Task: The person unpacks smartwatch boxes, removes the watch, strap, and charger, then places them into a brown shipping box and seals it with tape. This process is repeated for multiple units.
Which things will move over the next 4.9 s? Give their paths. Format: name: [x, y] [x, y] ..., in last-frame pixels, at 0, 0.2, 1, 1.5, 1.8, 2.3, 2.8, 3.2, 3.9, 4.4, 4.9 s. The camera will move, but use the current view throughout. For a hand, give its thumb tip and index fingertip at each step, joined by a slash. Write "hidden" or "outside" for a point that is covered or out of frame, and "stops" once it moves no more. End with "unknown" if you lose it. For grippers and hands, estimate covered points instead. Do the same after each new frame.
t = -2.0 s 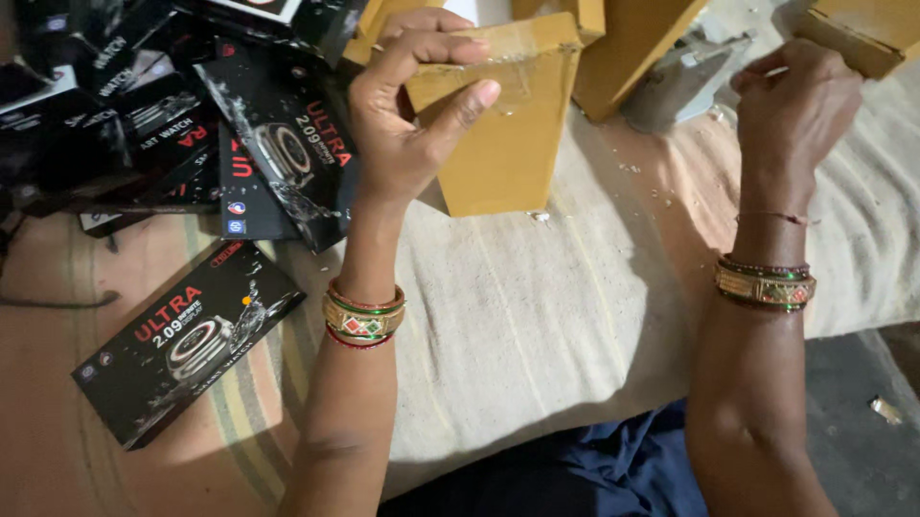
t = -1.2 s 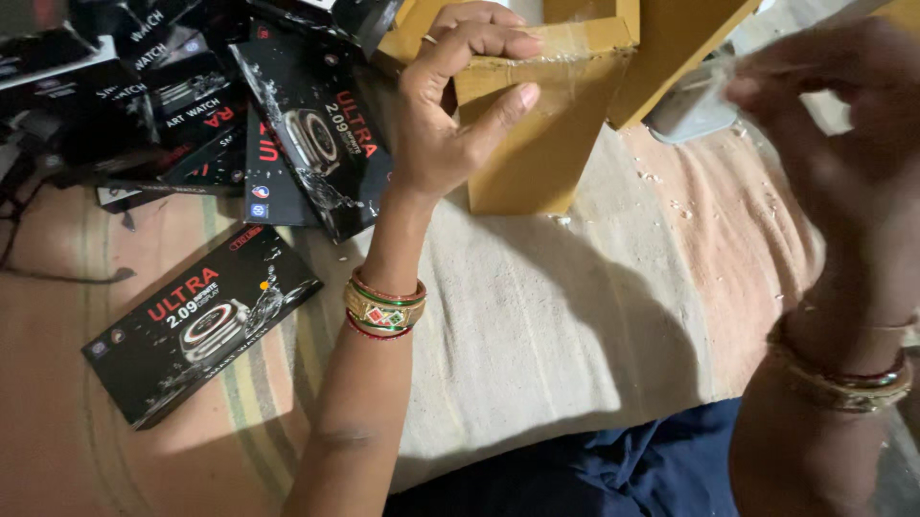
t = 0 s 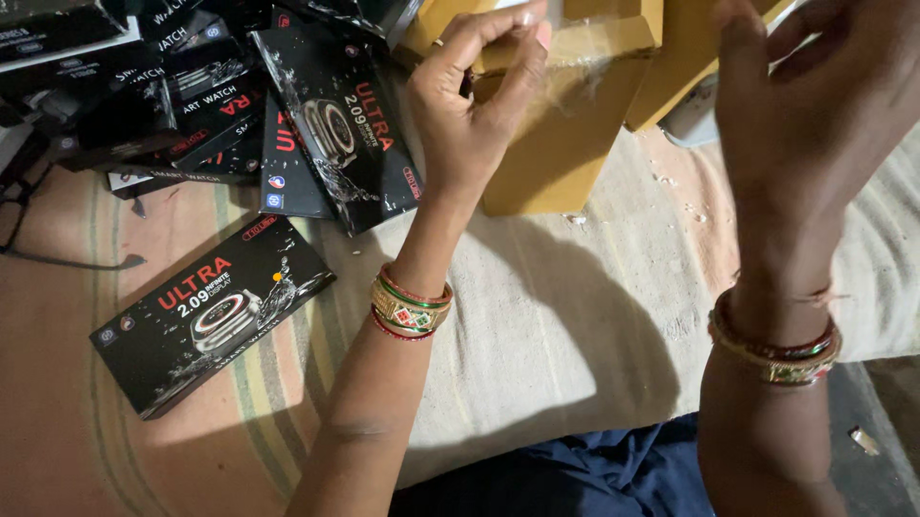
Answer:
brown cardboard shipping box: [561, 122] [545, 145] [598, 109] [565, 143] [542, 170] [554, 170] [595, 114] [547, 188] [552, 185] [827, 134] outside
strip of clear tape: [575, 43] [590, 42] [635, 39] [655, 131] [646, 140] [631, 154] [641, 148] hidden hidden hidden hidden
left hand: [536, 37]/[526, 20] [532, 36]/[525, 10] [581, 131]/[549, 35] [505, 137]/[481, 123] [481, 96]/[470, 151] [492, 112]/[461, 128] [491, 115]/[491, 49] [487, 102]/[476, 93] [502, 111]/[479, 112] [491, 64]/[505, 60] [473, 58]/[475, 53]
right hand: [740, 55]/[772, 36] [584, 93]/[567, 58] [658, 52]/[664, 34] [677, 133]/[675, 134] [556, 172]/[608, 131] [506, 180]/[545, 122] [680, 140]/[748, 61] [594, 181]/[588, 133] [613, 170]/[656, 140] outside/[907, 181] [907, 114]/outside

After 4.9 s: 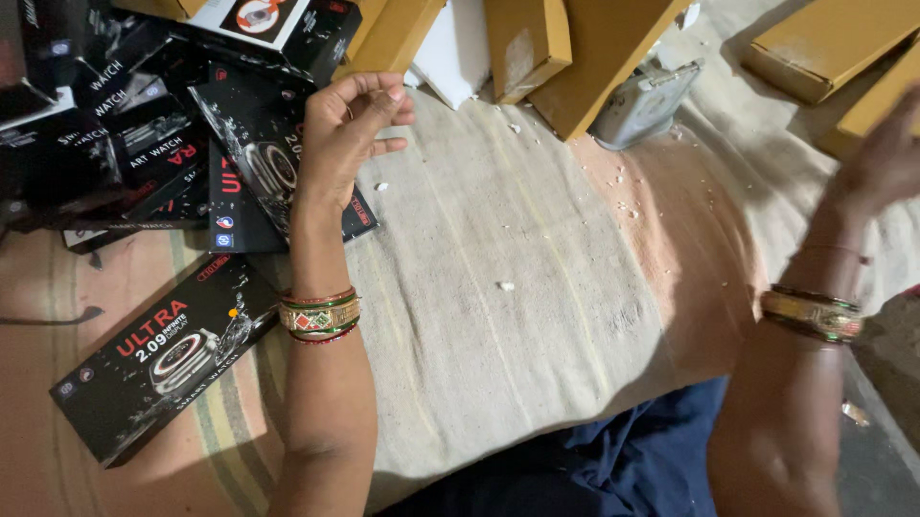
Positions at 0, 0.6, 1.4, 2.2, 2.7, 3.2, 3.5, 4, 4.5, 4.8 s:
brown cardboard shipping box: [880, 108] [816, 143] hidden hidden hidden hidden hidden hidden hidden hidden
brown cardboard shipping box: [607, 57] [507, 74] [485, 58] [509, 85] stops
brown cardboard shipping box: [526, 46] [479, 56] [438, 80] stops
smartwatch box with white back: [273, 26] [273, 26] [288, 58] [287, 109] [224, 210] [349, 220] stops
black ULTRA smartwatch box lid: hidden hidden [355, 62] [444, 102] [462, 200] [472, 194] [482, 181] [490, 170] [505, 148] [501, 144]
left hand: [397, 90]/[401, 85] [369, 86]/[367, 75] [341, 79]/[301, 76] [258, 81]/[245, 78] [211, 159]/[122, 121] [413, 253]/[411, 140] [441, 229]/[421, 132] [453, 200]/[420, 104] [475, 158]/[453, 88] [474, 150]/[450, 98]
right hand: [812, 103]/[887, 83] [505, 3]/outside [476, 71]/[485, 46] [522, 94]/[511, 54] [520, 179]/[514, 155] [517, 248]/[488, 184] [532, 233]/[512, 172] [534, 224]/[513, 166] [537, 200]/[526, 147] [532, 198]/[525, 144]

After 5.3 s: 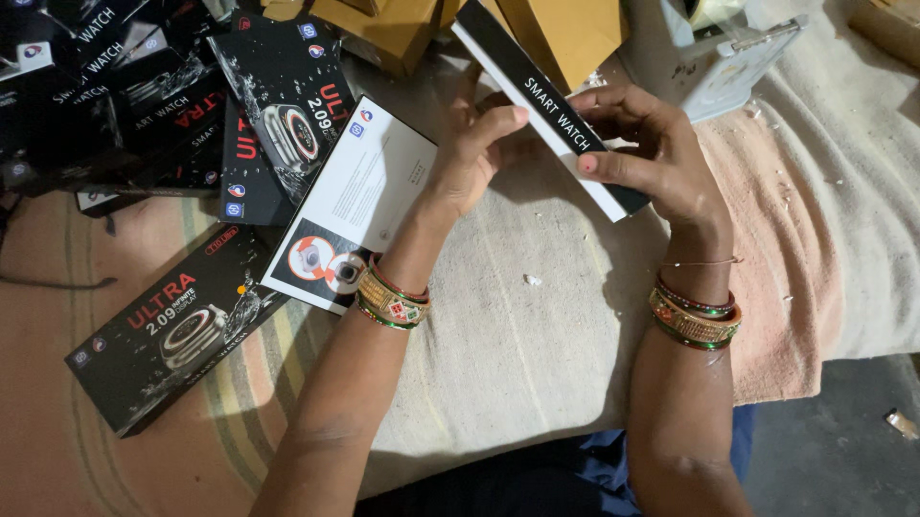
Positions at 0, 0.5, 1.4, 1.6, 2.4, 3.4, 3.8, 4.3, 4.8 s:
black ULTRA smartwatch box lid: [553, 108] [560, 100] [640, 66] [588, 73] [539, 87] stops
white plastic box tray: [538, 122] [526, 122] [443, 117] [459, 116] [411, 106] [371, 84] [368, 89] [358, 85] [402, 97]
black ribbed watch strap: hidden hidden [449, 145] [463, 144] [522, 139] [571, 69] [339, 93] [314, 87] [362, 97]
black ribbed watch strap with buckle: hidden hidden hidden hidden hidden [512, 154] [507, 153] [502, 153] [459, 126]
smartwatch body: hidden hidden [526, 183] hidden hidden [492, 168] stops
white paper leaflet: hidden hidden [481, 115] [483, 112] [493, 98] stops
left hand: [517, 122]/[498, 59] [509, 117]/[522, 81] [401, 61]/[439, 52] [478, 90]/[378, 26] [444, 92]/[389, 6] [303, 74]/outside [283, 41]/[346, 27] [243, 47]/outside [310, 33]/[382, 9]
right hand: [578, 168]/[578, 109] [577, 158]/[575, 94] [667, 105]/[651, 45] [602, 136]/[624, 67] [642, 91]/[644, 91] [570, 65]/[595, 35] [369, 85]/[376, 64] [508, 162]/[495, 140] [558, 21]/[576, 12]

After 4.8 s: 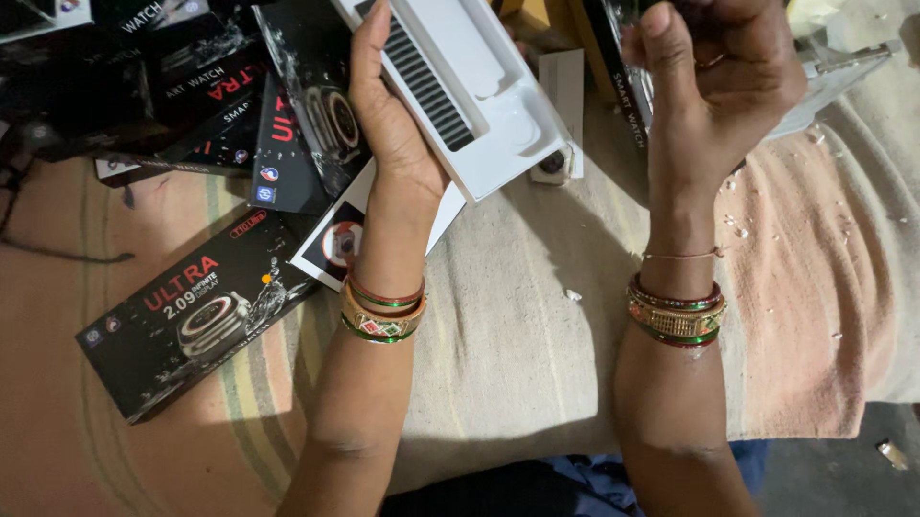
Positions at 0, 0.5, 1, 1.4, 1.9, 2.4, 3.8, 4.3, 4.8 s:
white plastic box tray: [460, 86] [491, 99] [478, 98] [418, 79] [430, 77] [458, 89] [413, 78] [413, 72] [406, 68]
black ribbed watch strap: [421, 83] [484, 145] [459, 133] [407, 115] [421, 120] [458, 134] [408, 118] stops
black ribbed watch strap with buckle: [520, 124] [468, 74] [434, 70] [362, 63] [377, 60] [423, 72] [360, 65] stops
white charger with cable: [526, 131] [526, 131] [526, 131] [526, 131] [537, 92] [553, 33] [438, 52] stops
smartwatch body: [551, 164] [551, 164] [551, 164] [551, 164] [551, 164] [551, 164] [539, 162] [570, 56] [620, 57]
left hand: [373, 9]/outside [415, 37]/[460, 30] [375, 13]/[437, 7] [295, 26]/outside [310, 12]/outside [381, 34]/[441, 14] [294, 28]/outside [290, 24]/outside [298, 33]/outside
right hand: [649, 19]/[667, 11] [484, 119]/[486, 86] [558, 66]/[559, 33] [581, 107]/[569, 76] [523, 128]/[547, 117] [551, 49]/[575, 30] [523, 196]/[528, 146] [604, 44]/[571, 26] [742, 9]/[632, 7]

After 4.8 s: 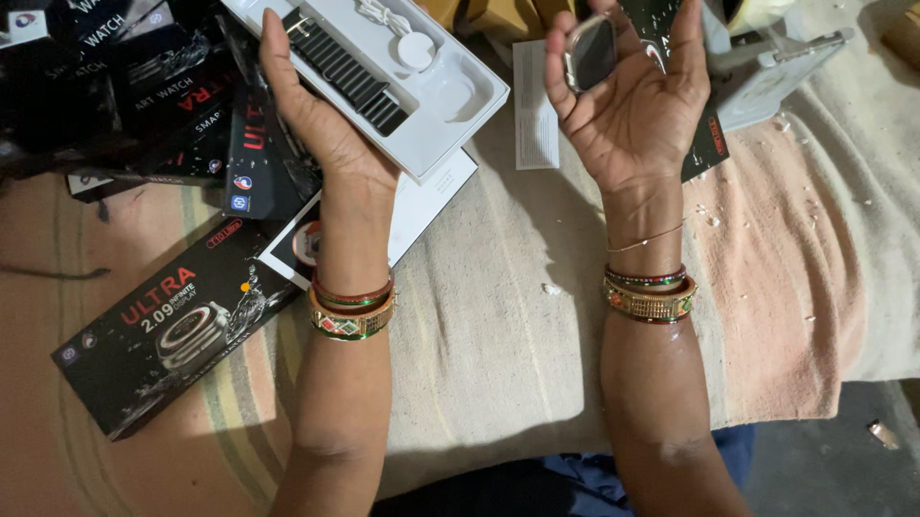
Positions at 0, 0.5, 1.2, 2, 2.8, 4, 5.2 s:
black ULTRA smartwatch box lid: [676, 79] [676, 79] [676, 79] [676, 79] [676, 79] [643, 82] [469, 88]
white plastic box tray: [381, 69] [384, 68] [428, 78] [406, 78] [379, 76] [430, 96] [410, 101]
black ribbed watch strap: [382, 112] [385, 113] [431, 128] [425, 129] [396, 122] [438, 136] hidden
black ribbed watch strap with buckle: [331, 60] [335, 59] [390, 73] [374, 72] [341, 72] [392, 83] hidden
white charger with cable: [413, 47] [420, 49] [465, 69] [451, 64] [416, 55] [469, 74] hidden
smartwatch body: [591, 53] [653, 80] [578, 62] [491, 101] [459, 94] [513, 113] hidden
white paper leaflet: [535, 106] [535, 106] [535, 106] [535, 106] [529, 110] [458, 98] hidden
left hand: [269, 36]/outside [278, 32]/outside [334, 31]/[395, 0] [315, 44]/[366, 1] [273, 59]/[296, 8] [337, 42]/[404, 15] [372, 76]/[425, 31]
right hand: [707, 3]/[601, 3] [768, 18]/[657, 11] [616, 14]/[580, 24] [502, 74]/[513, 74] [534, 137]/[545, 91] [605, 116]/[673, 52] [477, 189]/[522, 62]

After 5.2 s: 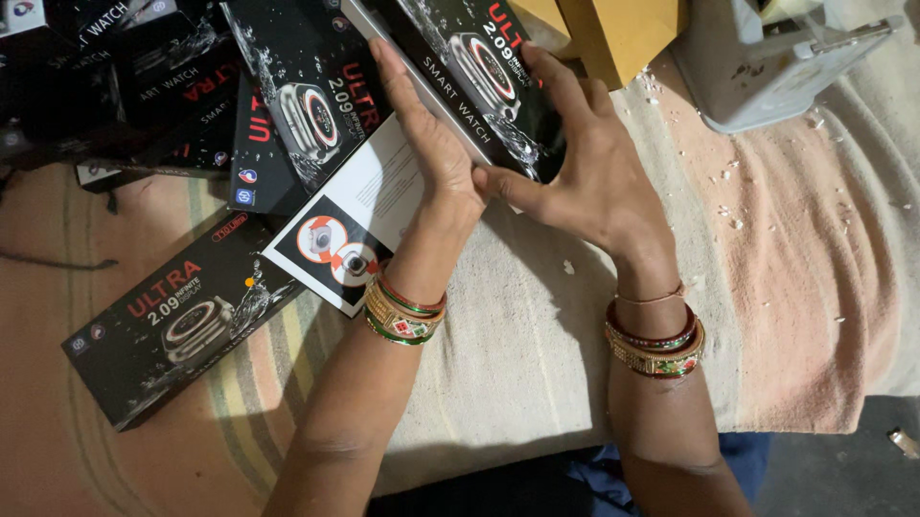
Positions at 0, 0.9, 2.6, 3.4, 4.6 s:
brown cardboard shipping box: [621, 34] [621, 34] outside [654, 64] [605, 94]
black ULTRA smartwatch box lid: [477, 75] [473, 83] outside outside outside
left hand: [377, 62]/[434, 13] [431, 33]/[456, 6] outside outside outside
right hand: [486, 183]/[536, 46] [497, 206]/[509, 54] [847, 24]/outside outside outside

